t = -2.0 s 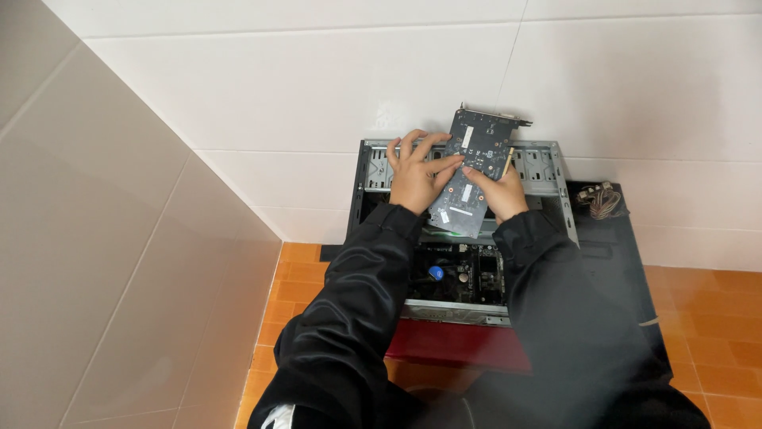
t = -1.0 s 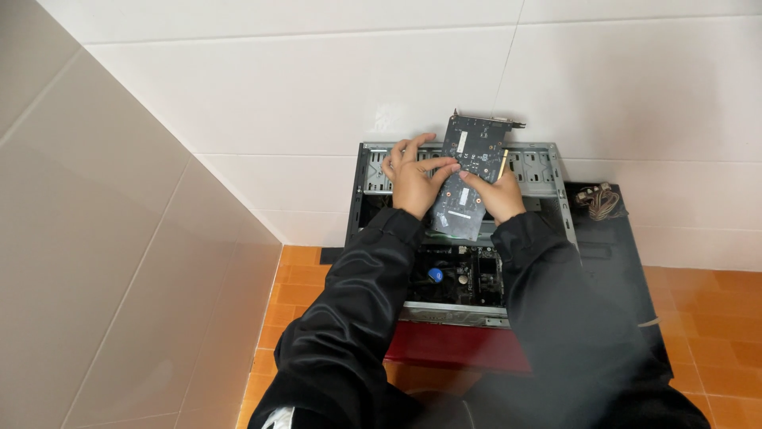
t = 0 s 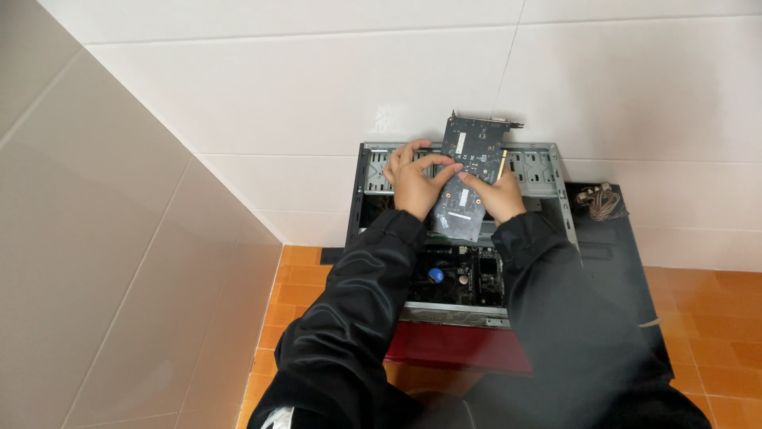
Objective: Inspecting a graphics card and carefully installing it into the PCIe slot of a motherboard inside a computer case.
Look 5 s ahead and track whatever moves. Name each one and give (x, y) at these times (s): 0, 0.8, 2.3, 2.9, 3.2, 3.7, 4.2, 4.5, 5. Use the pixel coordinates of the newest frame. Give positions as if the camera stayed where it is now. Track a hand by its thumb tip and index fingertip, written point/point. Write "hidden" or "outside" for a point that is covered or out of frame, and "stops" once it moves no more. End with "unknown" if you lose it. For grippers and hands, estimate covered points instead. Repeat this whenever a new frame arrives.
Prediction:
black graphics card: (469, 178) (469, 179) (470, 180) (468, 180) (469, 180) (469, 176) (468, 173) (469, 173) (456, 161)
left hand: (460, 166)/(453, 161) (459, 168)/(460, 161) (458, 168)/(460, 162) (458, 168)/(452, 162) (459, 168)/(456, 161) (461, 167)/(460, 158) (458, 166)/(434, 133) (460, 166)/(456, 152) (443, 151)/(436, 141)
right hand: (460, 172)/(471, 168) (461, 173)/(473, 170) (462, 173)/(474, 170) (459, 173)/(472, 171) (460, 174)/(472, 172) (462, 171)/(474, 166) (458, 172)/(472, 163) (462, 172)/(475, 164) (467, 173)/(474, 150)

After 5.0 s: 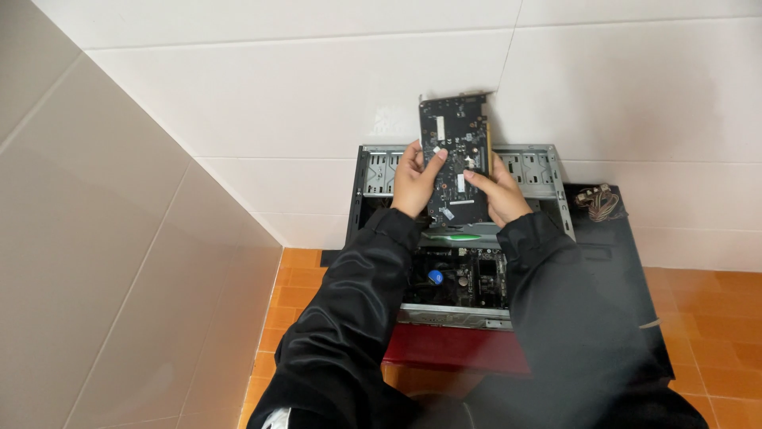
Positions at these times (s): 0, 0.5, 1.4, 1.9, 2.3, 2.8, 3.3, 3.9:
left hand: (443, 151)/(436, 140) (439, 150)/(431, 139) (450, 155)/(430, 131) (454, 154)/(432, 129) (455, 158)/(446, 156) (451, 156)/(454, 151) (454, 157)/(450, 153) (452, 159)/(445, 155)
right hand: (467, 173)/(473, 149) (456, 176)/(463, 163) (455, 174)/(468, 162) stops

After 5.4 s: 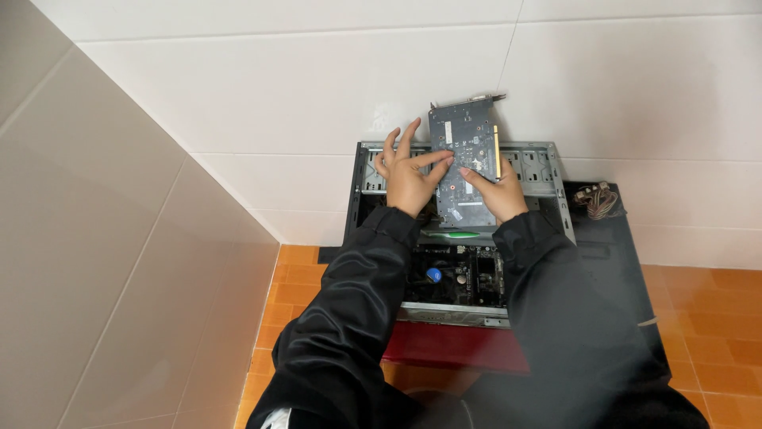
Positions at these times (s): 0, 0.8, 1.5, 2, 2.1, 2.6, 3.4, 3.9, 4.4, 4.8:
black graphics card: (464, 162) (463, 164) (462, 164) (465, 164) (464, 164) (462, 162) (473, 169) (472, 166) (473, 158) (475, 148)
left hand: (452, 158)/(452, 153) (453, 157)/(450, 157) (451, 156)/(446, 147) (450, 159)/(445, 140) (449, 160)/(444, 140) (449, 159)/(438, 139) (463, 165)/(452, 144) (469, 163)/(449, 134) (475, 167)/(448, 132) (483, 177)/(453, 133)
right hand: (457, 172)/(473, 159) (456, 173)/(472, 160) (454, 173)/(470, 159) (466, 169)/(474, 163) (465, 168)/(473, 163) (468, 163)/(496, 135) (470, 166)/(464, 161) (476, 166)/(470, 162) (474, 163)/(474, 163) (474, 163)/(477, 161)

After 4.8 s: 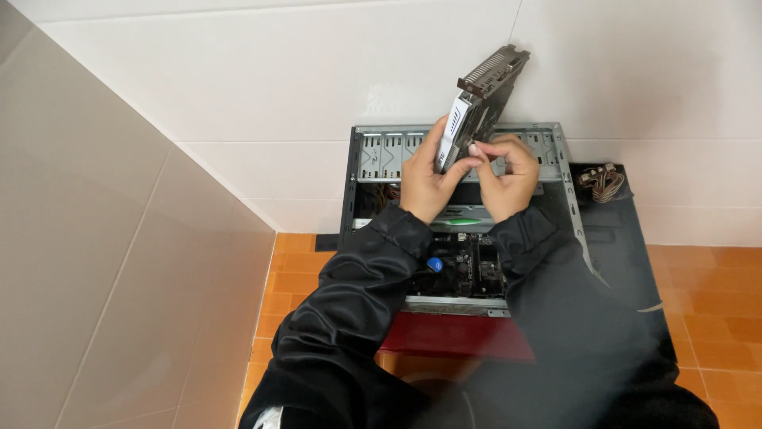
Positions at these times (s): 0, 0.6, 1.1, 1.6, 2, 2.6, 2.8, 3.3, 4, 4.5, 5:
black graphics card: (473, 131) (474, 119) (471, 118) (474, 119) (482, 117) (484, 120) (482, 119) (476, 118) (476, 116) (476, 115) (482, 116)
left hand: (481, 163)/(449, 116) (471, 170)/(456, 113) stops
right hand: (471, 148)/(475, 145) (478, 145)/(481, 143) (478, 141)/(477, 141) (478, 141)/(480, 145) (490, 136)/(483, 154) (490, 141)/(483, 150) (484, 142)/(484, 146) (481, 143)/(480, 145) (480, 142)/(480, 146) (481, 139)/(476, 146) (487, 145)/(477, 151)

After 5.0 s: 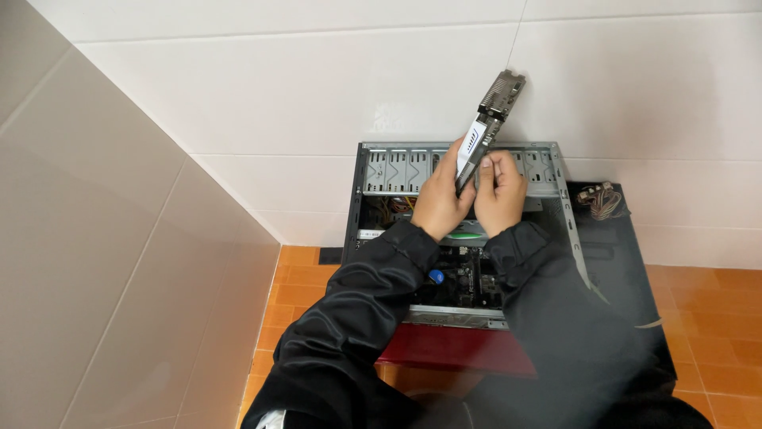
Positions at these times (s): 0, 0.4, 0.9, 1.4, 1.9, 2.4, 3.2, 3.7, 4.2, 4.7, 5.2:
black graphics card: (483, 133) (485, 131) (482, 132) (480, 130) (480, 130) (475, 128) (474, 129) (476, 129) (480, 130) (494, 147) (488, 164)
right hand: (488, 161)/(479, 167) (493, 158)/(482, 169) (487, 158)/(480, 169) (482, 159)/(479, 165) (481, 154)/(476, 162) (475, 157)/(481, 154) (475, 158)/(480, 152) (477, 156)/(481, 154) (479, 150)/(503, 137) (487, 170)/(494, 145) (473, 159)/(492, 149)

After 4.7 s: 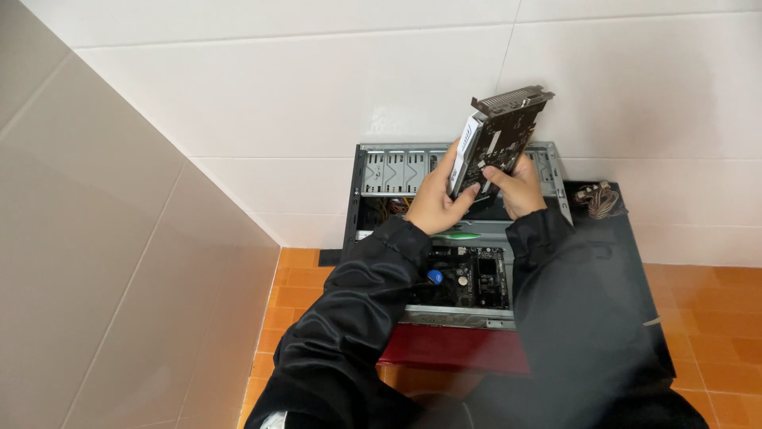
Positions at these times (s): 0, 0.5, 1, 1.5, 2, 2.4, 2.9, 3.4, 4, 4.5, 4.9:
black graphics card: (492, 149) (486, 165) (482, 168) (479, 170) (478, 172) (473, 172) stops
left hand: (475, 186)/(462, 135) (478, 184)/(458, 134) (476, 174)/(474, 162) (471, 168)/(467, 164) (464, 169)/(466, 162) (461, 168)/(463, 158) (463, 171)/(464, 161) (463, 171)/(466, 161) (463, 168)/(461, 160) stops
right hand: (485, 171)/(491, 146) (471, 161)/(490, 150) (467, 160)/(488, 154) (474, 156)/(486, 153) (478, 157)/(489, 154) (471, 171)/(482, 159) (464, 172)/(479, 159) (463, 171)/(482, 155) (461, 169)/(480, 155) (474, 162)/(483, 156) (479, 155)/(485, 154)

